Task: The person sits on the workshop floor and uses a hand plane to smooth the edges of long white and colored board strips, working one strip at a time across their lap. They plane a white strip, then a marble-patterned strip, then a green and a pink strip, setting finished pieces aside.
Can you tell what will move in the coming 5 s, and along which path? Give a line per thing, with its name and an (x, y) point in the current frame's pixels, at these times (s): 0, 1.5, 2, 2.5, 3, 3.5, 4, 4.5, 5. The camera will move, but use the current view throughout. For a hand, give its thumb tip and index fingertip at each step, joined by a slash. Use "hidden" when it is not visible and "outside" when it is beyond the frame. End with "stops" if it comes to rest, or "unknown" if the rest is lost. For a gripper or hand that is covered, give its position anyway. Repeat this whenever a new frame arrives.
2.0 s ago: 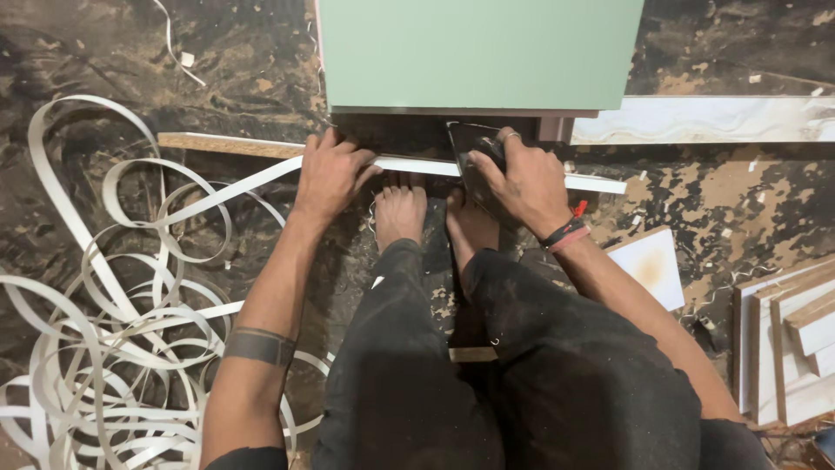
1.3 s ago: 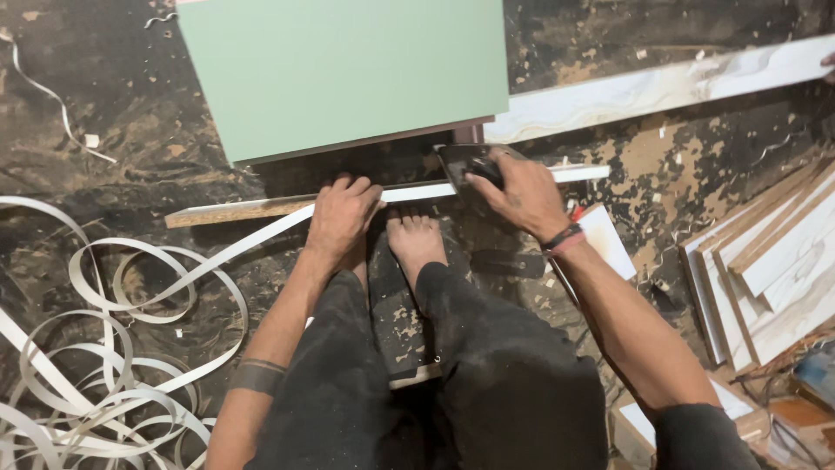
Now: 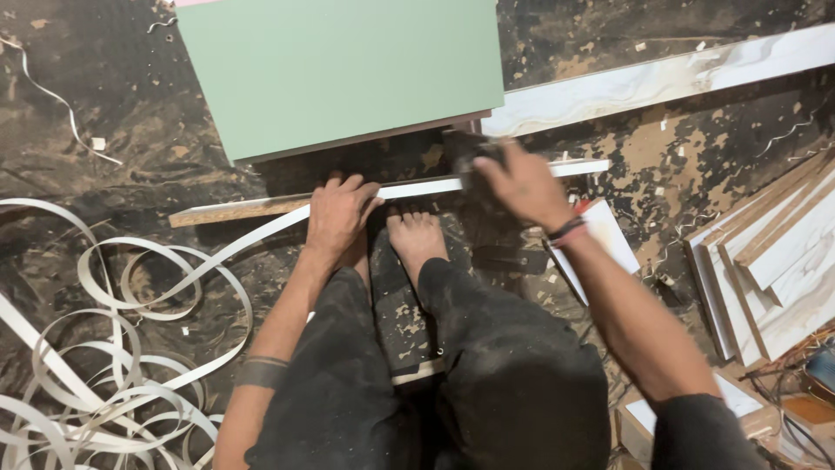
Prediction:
black clothes iron: (478, 172) (420, 176) (393, 183) (482, 180) (602, 159) (379, 190) (357, 200) (552, 174) (561, 176)
long marble-patterned board strip: (394, 191) (393, 187) (381, 191) (384, 192) (382, 192) (368, 194) (383, 194) (380, 195) (396, 194)
long white edge banding tape: (115, 342) (106, 368) (89, 397) (88, 367) (112, 354) (85, 392) (84, 399) (84, 394) (79, 408)
left hand: (381, 201)/(374, 190) (381, 195)/(375, 184) (318, 206)/(316, 193) (311, 211)/(310, 196) (315, 210)/(313, 195) (315, 211)/(317, 197) (317, 208)/(315, 198) (318, 209)/(315, 200) (388, 225)/(395, 207)
right hand: (479, 158)/(495, 144) (427, 168)/(442, 154) (403, 171)/(420, 158) (487, 167)/(496, 149) (617, 121)/(623, 121) (389, 178)/(400, 162) (367, 187)/(379, 170) (569, 150)/(579, 143) (579, 150)/(587, 150)

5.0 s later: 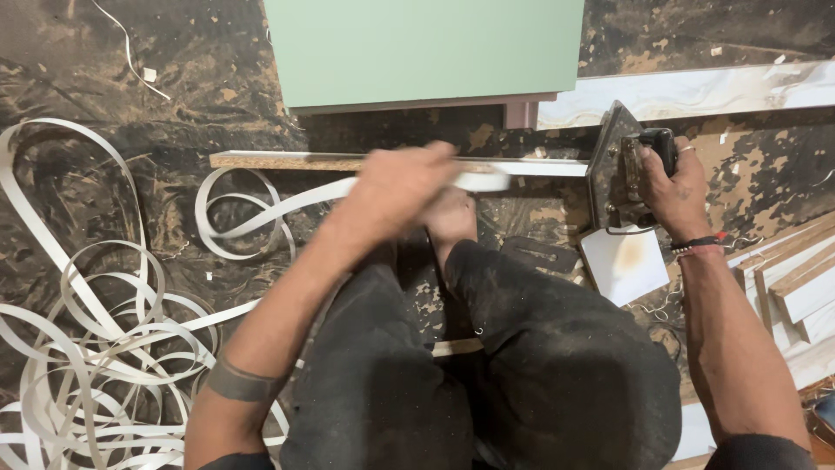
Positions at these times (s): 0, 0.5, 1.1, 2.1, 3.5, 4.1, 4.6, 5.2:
black clothes iron: (626, 170) (564, 167) (407, 157) (622, 158) (658, 258) stops
long marble-patterned board strip: (450, 164) (426, 165) (434, 162) (420, 164) (435, 176) (451, 173) (432, 175) (427, 176)
long white edge banding tape: (124, 326) (117, 330) (118, 331) (144, 272) (136, 286) (121, 309) (130, 299) (147, 294)
left hand: (437, 195)/(448, 177) (355, 171)/(355, 165) (355, 166)/(360, 155) (349, 171)/(347, 160) (343, 188)/(351, 173) stops
right hand: (643, 147)/(650, 148) (572, 150)/(579, 141) (398, 152)/(416, 135) (617, 137)/(632, 120) (502, 147)/(517, 153) (353, 136)/(381, 152) (556, 148)/(566, 156) (470, 170)/(485, 162)

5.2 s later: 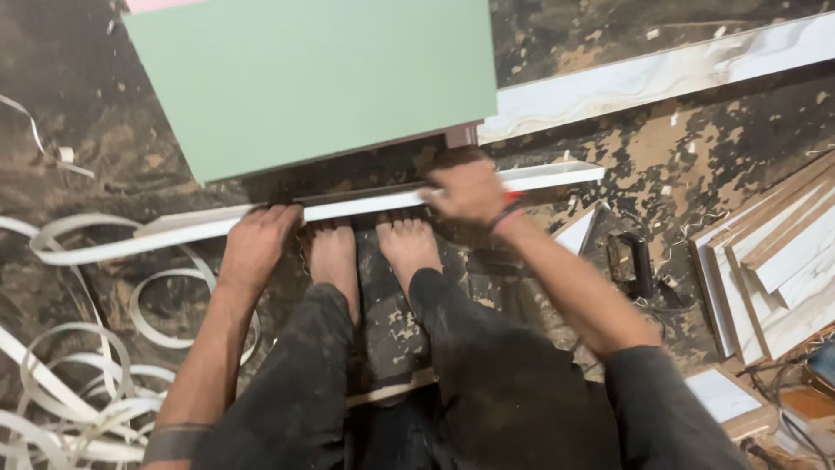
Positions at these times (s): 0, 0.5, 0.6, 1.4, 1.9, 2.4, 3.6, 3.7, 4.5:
black clothes iron: (624, 264) (624, 264) (624, 264) (624, 264) (624, 264) (588, 268) (392, 230) (441, 224) (384, 227)
long marble-patterned board strip: (376, 202) (380, 198) (377, 201) (473, 181) (519, 180) stops
long white edge banding tape: (91, 385) (90, 393) (89, 392) (59, 429) (50, 421) (74, 408) (56, 448) (61, 444) (64, 448)
left hand: (292, 228)/(298, 211) (298, 224)/(303, 209) (297, 224)/(302, 208) (319, 215)/(325, 201) (370, 227)/(367, 200) (351, 209)/(353, 198) (365, 203)/(362, 195) stops
right hand: (417, 191)/(434, 178) (543, 196)/(543, 137) (498, 203)/(501, 139) (486, 176)/(477, 152) (603, 213)/(637, 190) (612, 239)/(617, 227) (436, 172)/(448, 151) (482, 159)/(491, 140) (427, 162)/(439, 148)

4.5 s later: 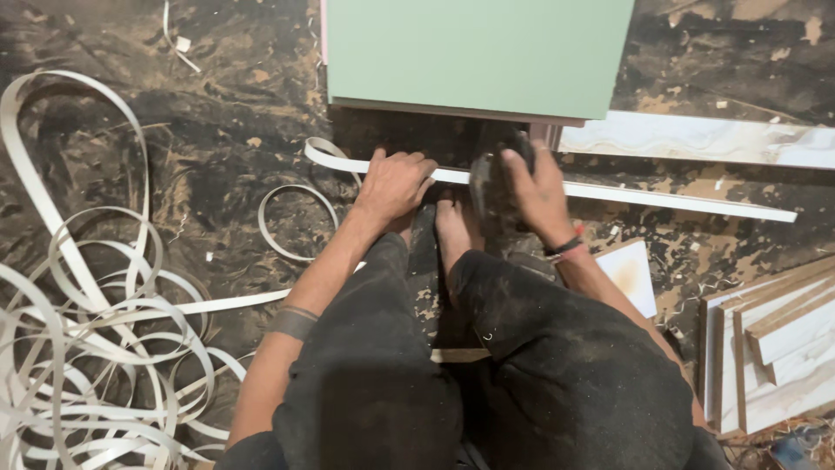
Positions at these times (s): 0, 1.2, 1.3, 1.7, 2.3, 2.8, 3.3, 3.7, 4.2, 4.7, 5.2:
black clothes iron: (501, 180) (436, 179) (437, 179) (436, 183) (441, 180) (445, 179) (446, 179) (445, 173) (543, 194) (572, 193) (500, 176)
long marble-patterned board strip: (587, 191) (578, 194) (578, 195) (577, 196) (581, 197) (587, 197) (594, 198) (595, 195) (616, 196) (596, 195) (607, 194)
long white edge banding tape: (111, 313) (105, 328) (105, 328) (106, 330) (105, 328) (103, 331) (109, 314) stops
left hand: (430, 182)/(428, 171) (425, 171)/(412, 169) (421, 172)/(413, 170) (424, 171)/(416, 171) (426, 171)/(418, 171) (416, 177)/(411, 179) (336, 191)/(328, 154) (429, 180)/(430, 161) (428, 179)/(428, 165) (424, 186)/(427, 168) (440, 186)/(442, 170)
right hand: (509, 154)/(518, 147) (459, 150)/(473, 149) (459, 152)/(472, 151) (460, 155)/(472, 155) (459, 154)/(473, 152) (456, 153)/(471, 151) (455, 154)/(469, 150) (450, 158)/(464, 150) (558, 170)/(568, 157) (588, 168)/(591, 161) (500, 167)/(514, 159)

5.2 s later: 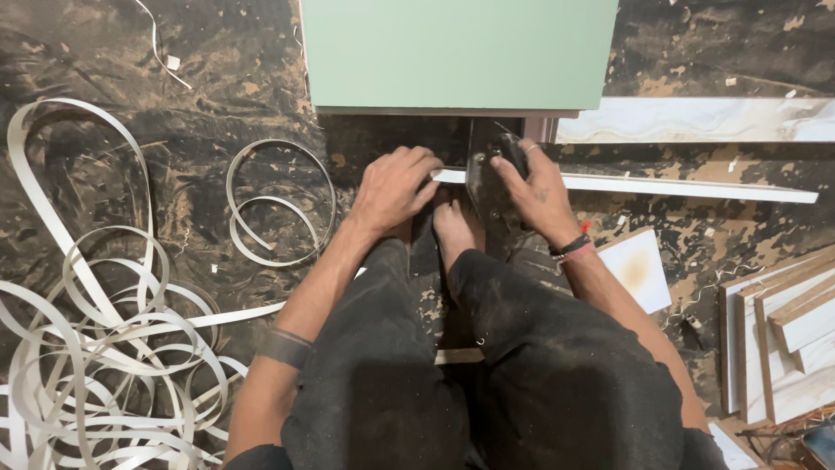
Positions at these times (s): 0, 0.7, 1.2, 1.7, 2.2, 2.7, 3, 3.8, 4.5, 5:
black clothes iron: (493, 172) (498, 175) (451, 172) (447, 172) (444, 172) (481, 172) (590, 180) (633, 283) stops
long marble-patterned board strip: (607, 184) (601, 186) (601, 185) (603, 186) (600, 186) (608, 185) (612, 182) (607, 180) (541, 190) (545, 184)
left hand: (436, 184)/(438, 168) (421, 181)/(420, 166) (403, 178)/(409, 158) (400, 183)/(410, 157) (406, 174)/(408, 150) (424, 178)/(421, 163) (422, 177)/(422, 160) (413, 180)/(415, 169) (456, 197)/(471, 154) (409, 175)/(394, 144)
right hand: (497, 162)/(511, 152) (503, 160)/(517, 156) (453, 154)/(468, 150) (449, 152)/(464, 148) (449, 154)/(464, 150) (483, 161)/(502, 153) (601, 158)/(617, 152) (590, 223)/(613, 206) (465, 201)/(473, 171) (439, 196)/(465, 173)

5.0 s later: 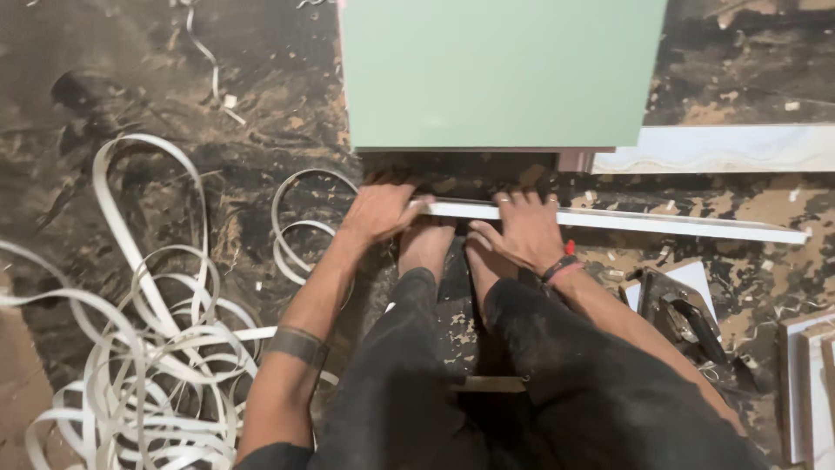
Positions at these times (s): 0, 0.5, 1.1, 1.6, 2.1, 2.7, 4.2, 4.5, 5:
long marble-patterned board strip: (581, 217) (585, 223) (571, 221) (559, 214) (559, 219) (648, 196) (717, 146) stops
black power cord with connector: (744, 376) (744, 376) (744, 376) (744, 376) (744, 376) (744, 376) (738, 376) (729, 407) (733, 368)
left hand: (443, 204)/(429, 173) (437, 168)/(433, 153) (503, 181)/(478, 147) (404, 163)/(387, 157) (390, 191)/(377, 182) (449, 221)/(442, 202) (286, 232)/(303, 216) (329, 233)/(345, 214) (332, 226)/(350, 208)
right hand: (473, 223)/(499, 200) (505, 194)/(535, 217) (574, 184)/(574, 190) (571, 177)/(584, 182) (604, 217)/(601, 227) (688, 194)/(708, 181) (715, 368)/(739, 357) (705, 395)/(733, 388) (710, 364)/(737, 353)

